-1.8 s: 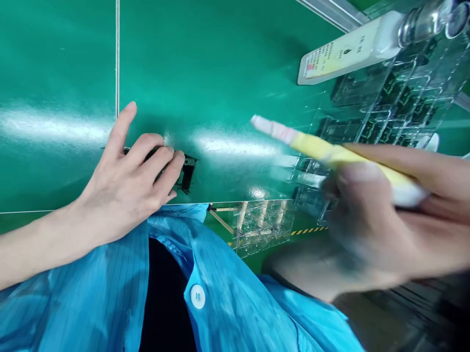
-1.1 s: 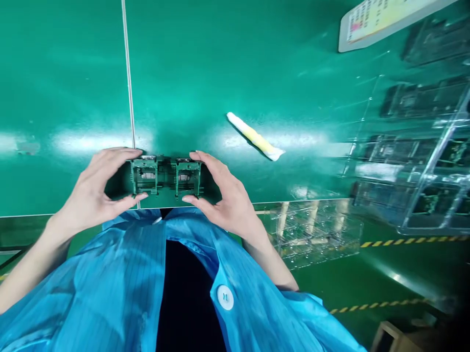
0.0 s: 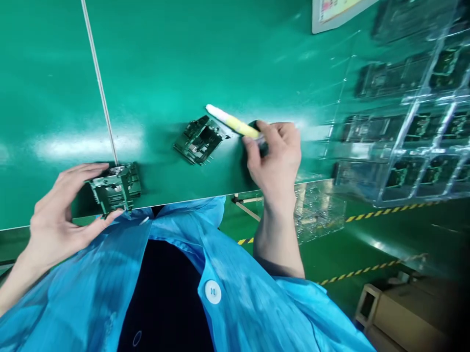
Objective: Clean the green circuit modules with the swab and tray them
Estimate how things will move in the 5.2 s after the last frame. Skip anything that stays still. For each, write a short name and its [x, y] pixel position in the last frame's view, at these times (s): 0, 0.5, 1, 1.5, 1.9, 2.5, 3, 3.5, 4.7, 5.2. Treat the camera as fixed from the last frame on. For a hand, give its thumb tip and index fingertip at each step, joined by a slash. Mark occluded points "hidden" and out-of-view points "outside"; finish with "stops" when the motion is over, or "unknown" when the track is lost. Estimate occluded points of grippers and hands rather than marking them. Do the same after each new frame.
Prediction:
yellow and white cleaning swab: [239, 126] [259, 199] [180, 205] [181, 200] [188, 203] [160, 201] [170, 197] [167, 212] [204, 195] [262, 158]
green circuit module: [115, 189] [132, 192] [143, 199] [139, 198] [131, 194] [133, 196] [127, 196] [134, 199] [126, 192] [128, 176]
left hand: [121, 208]/[103, 166] [138, 215]/[123, 172] [140, 220]/[137, 183] [142, 224]/[132, 177] [136, 218]/[123, 175] [142, 221]/[125, 175] [134, 218]/[114, 170] [139, 224]/[122, 178] [126, 211]/[113, 172] [132, 192]/[117, 154]
right hand: [248, 137]/[254, 126] [258, 205]/[257, 202] [208, 198]/[205, 217] [213, 200]/[209, 212] [210, 196]/[210, 211] [181, 196]/[184, 210] [175, 194]/[177, 182] [174, 215]/[169, 209] [201, 197]/[197, 196] [262, 160]/[273, 135]

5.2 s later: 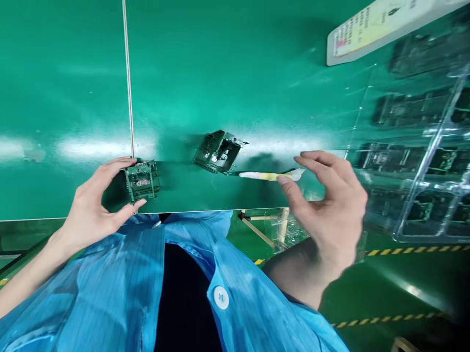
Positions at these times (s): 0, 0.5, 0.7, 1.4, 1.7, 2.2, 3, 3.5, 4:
green circuit module: [141, 181] [150, 174] [150, 180] [141, 186] [136, 186] [139, 187] [134, 192] [112, 154] [47, 115]
green circuit module: [220, 152] [191, 172] [181, 182] [170, 187] [164, 190] [170, 187] [167, 193] [227, 170] [244, 122]
left hand: [142, 196]/[134, 160] [150, 190]/[142, 152] [150, 196]/[145, 158] [143, 203]/[138, 158] [143, 205]/[136, 157] [140, 203]/[134, 159] [133, 207]/[127, 168] [112, 184]/[110, 190] [49, 136]/[66, 97]
right hand: [270, 178]/[281, 155] [185, 189]/[195, 148] [172, 203]/[178, 160] [159, 205]/[167, 159] [152, 209]/[160, 161] [158, 204]/[171, 163] [163, 213]/[171, 168] [220, 205]/[207, 225] [262, 137]/[245, 111]

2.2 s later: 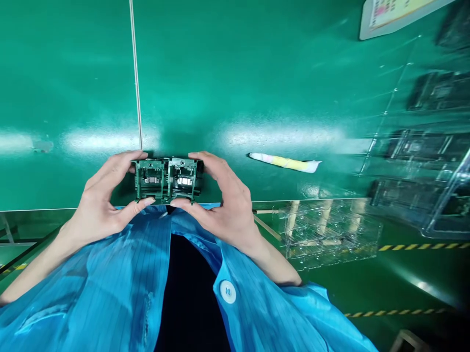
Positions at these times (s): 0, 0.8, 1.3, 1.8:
green circuit module: [151, 180] [147, 185] [123, 145] [58, 100]
green circuit module: [184, 180] [182, 186] [252, 160] [277, 104]
left hand: [151, 196]/[145, 151] [145, 200]/[140, 159] [124, 176]/[123, 183] [61, 123]/[77, 80]
right hand: [171, 198]/[185, 155] [177, 207]/[186, 160] [241, 198]/[228, 219] [302, 120]/[276, 92]

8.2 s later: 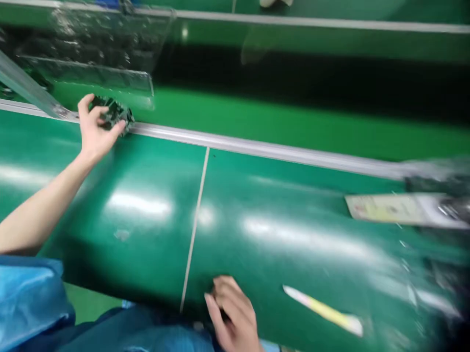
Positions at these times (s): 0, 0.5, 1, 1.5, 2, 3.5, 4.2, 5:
green circuit module: [114, 115] [222, 306] [226, 298] [237, 309] [234, 311] [217, 296] [221, 338] outside
green circuit module: [221, 311] [217, 293] [230, 295] [230, 298] [229, 297] [230, 288] [221, 326] [232, 318]
left hand: [138, 142]/[121, 133] [194, 312]/[206, 287] [198, 258]/[207, 250] [205, 267]/[211, 260] [208, 268]/[206, 262] [181, 285]/[189, 234] [187, 322]/[196, 263] [185, 323]/[205, 286]
right hand: [209, 292]/[202, 300] [202, 295]/[234, 268] [211, 299]/[247, 278] [210, 300]/[246, 280] [209, 300]/[250, 282] [214, 297]/[236, 265] [213, 347]/[226, 301] [221, 341]/[241, 294]

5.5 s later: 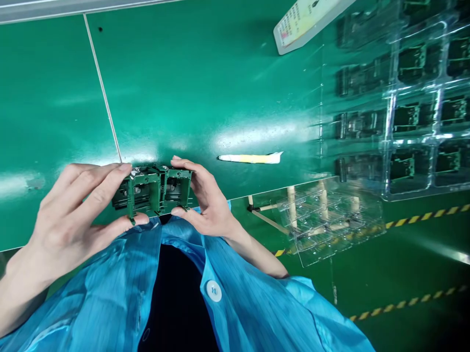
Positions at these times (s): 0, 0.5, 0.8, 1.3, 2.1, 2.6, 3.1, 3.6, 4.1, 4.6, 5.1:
green circuit module: [140, 192] [139, 200] [142, 188] [137, 177] [139, 186] [138, 187] [134, 188] [137, 189] [133, 188] [134, 187] [138, 190]
green circuit module: [177, 188] [177, 188] [178, 182] [168, 175] [166, 186] [166, 185] [165, 186] [168, 189] [168, 183] [166, 185] [165, 187]
left hand: [139, 217]/[132, 167] [152, 233]/[135, 170] [151, 212]/[140, 158] [144, 197]/[129, 151] [147, 202]/[131, 169] [145, 203]/[129, 171] [144, 204]/[125, 171] [147, 209]/[128, 169] [145, 209]/[126, 169] [144, 203]/[128, 167] [148, 207]/[130, 168]
right hand: [169, 212]/[173, 161] [177, 211]/[171, 164] [175, 202]/[175, 157] [167, 193]/[170, 154] [166, 204]/[165, 167] [167, 205]/[162, 167] [164, 205]/[157, 169] [168, 207]/[167, 172] [169, 203]/[171, 164] [167, 202]/[167, 167] [165, 209]/[167, 169]

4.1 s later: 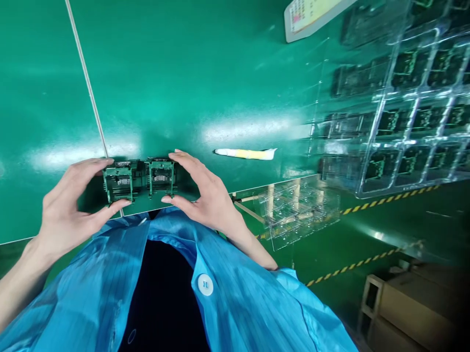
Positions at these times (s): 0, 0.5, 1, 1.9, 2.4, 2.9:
green circuit module: [121, 181] [122, 179] [126, 183] [125, 188] [98, 165] hidden
green circuit module: [162, 176] [159, 178] [158, 180] [159, 187] [169, 181] [201, 158]
left hand: [134, 203]/[112, 159] [134, 197]/[115, 157] [138, 202]/[117, 159] [135, 205]/[118, 164] [94, 180]/[81, 175] unknown
right hand: [162, 198]/[165, 155] [160, 197]/[160, 158] [157, 204]/[161, 160] [162, 205]/[163, 168] [182, 205]/[175, 210] [195, 192]/[201, 176]

